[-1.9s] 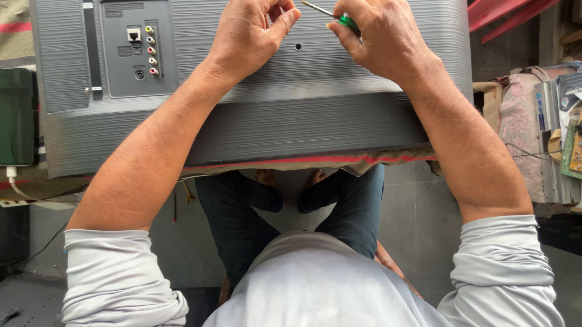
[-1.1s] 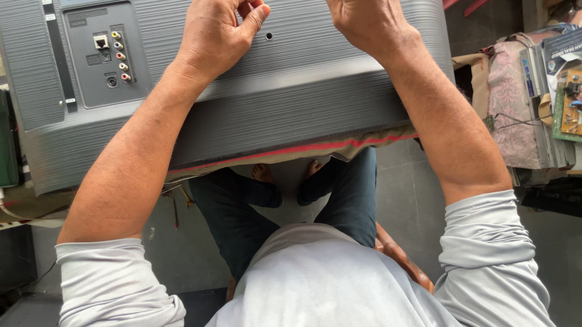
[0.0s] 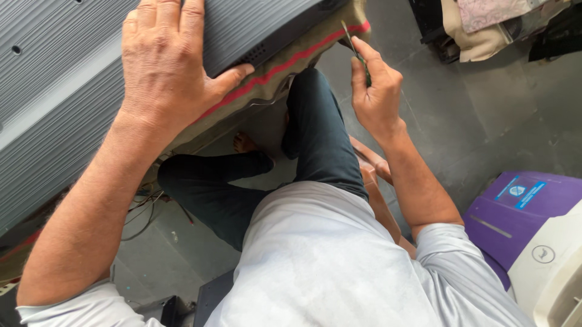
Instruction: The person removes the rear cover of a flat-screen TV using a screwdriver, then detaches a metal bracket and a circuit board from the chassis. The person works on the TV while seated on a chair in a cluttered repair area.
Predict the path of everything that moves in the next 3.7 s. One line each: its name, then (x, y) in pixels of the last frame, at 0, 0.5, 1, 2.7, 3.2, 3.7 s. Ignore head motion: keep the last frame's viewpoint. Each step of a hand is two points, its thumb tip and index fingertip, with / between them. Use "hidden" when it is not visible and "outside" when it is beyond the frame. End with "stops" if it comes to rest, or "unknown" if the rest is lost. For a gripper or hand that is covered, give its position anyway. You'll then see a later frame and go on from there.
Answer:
green-handled screwdriver: (357, 54) (363, 33) hidden (399, 15) (231, 165) (133, 182)
flat-screen TV with grey ribbed rear cover: (100, 64) (111, 58) (109, 55) hidden (211, 21) (211, 21)
left hand: (245, 71)/outside (242, 54)/outside (244, 51)/outside unknown
right hand: (355, 58)/(356, 39) (355, 31)/(358, 11) (356, 21)/(359, 6) (404, 38)/(412, 46) (217, 154)/(218, 151) (122, 184)/(130, 186)

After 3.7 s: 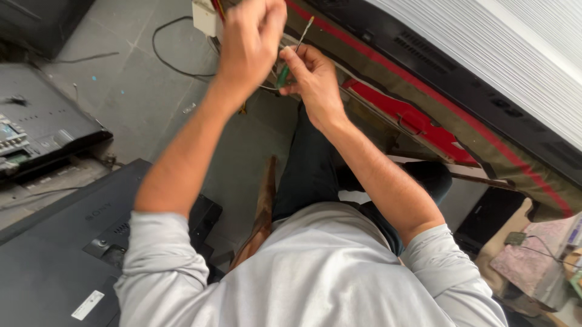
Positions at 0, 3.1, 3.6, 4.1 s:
green-handled screwdriver: (291, 59) hidden hidden outside
flat-screen TV with grey ribbed rear cover: (482, 59) (528, 58) (459, 57) (472, 60)
right hand: (288, 51)/(281, 57) (376, 67)/outside (504, 141)/(578, 83) outside

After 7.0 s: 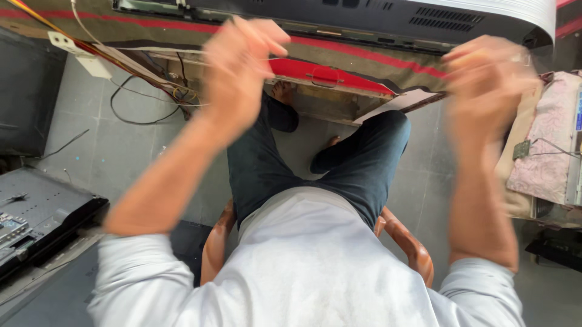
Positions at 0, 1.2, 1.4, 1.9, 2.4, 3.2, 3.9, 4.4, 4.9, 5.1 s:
flat-screen TV with grey ribbed rear cover: (364, 16) outside outside outside outside outside outside outside stops
left hand: (260, 40)/(273, 48) outside outside outside outside outside outside outside outside outside
right hand: (467, 69)/(458, 66) outside outside outside outside outside outside outside outside outside

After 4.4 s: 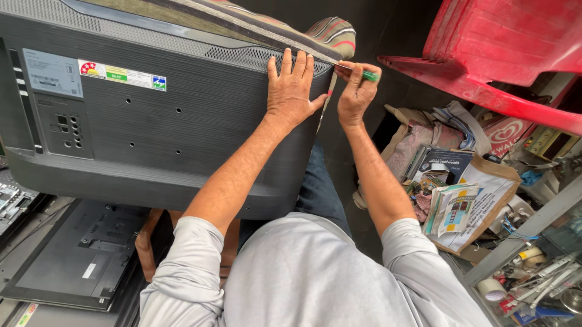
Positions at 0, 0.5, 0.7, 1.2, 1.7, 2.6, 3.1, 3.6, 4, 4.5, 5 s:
green-handled screwdriver: (361, 73) (362, 75) (359, 72) (348, 79) (358, 69) (348, 75) (350, 69) (342, 75) (360, 67) (353, 66) (344, 76)
left hand: (326, 98)/(308, 55) (326, 85)/(311, 51) (327, 86)/(312, 52) (328, 80)/(313, 50) (325, 78)/(314, 52) (329, 85)/(315, 53) (327, 86)/(313, 55) (323, 82)/(313, 52) (323, 81)/(313, 52) (324, 86)/(312, 52) (330, 95)/(313, 58)
right hand: (359, 60)/(358, 60) (363, 61)/(361, 59) (354, 60)/(355, 59) (339, 66)/(343, 62) (359, 56)/(357, 56) (338, 63)/(342, 61) (342, 57)/(344, 57) (333, 60)/(338, 58) (362, 51)/(358, 51) (348, 52)/(346, 52) (334, 63)/(337, 61)

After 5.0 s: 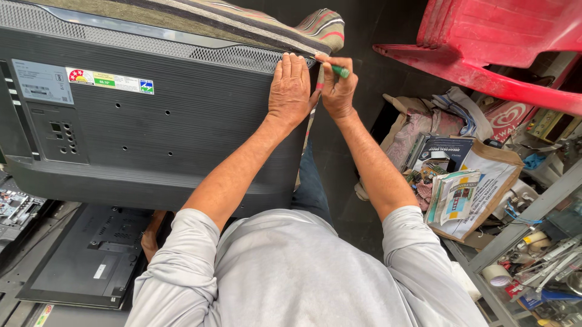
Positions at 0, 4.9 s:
right hand: (322, 55)/(326, 52) outside

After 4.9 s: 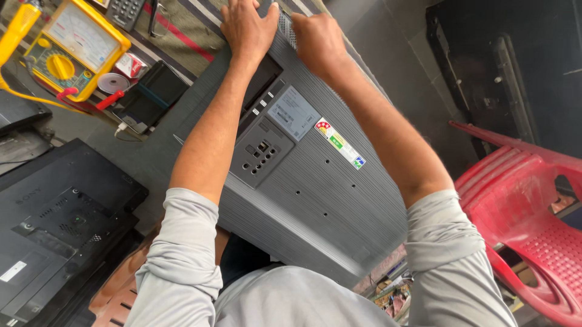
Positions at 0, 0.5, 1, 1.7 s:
right hand: (280, 12)/(280, 10) (288, 4)/(286, 4) (321, 49)/(316, 43) (316, 49)/(310, 42)

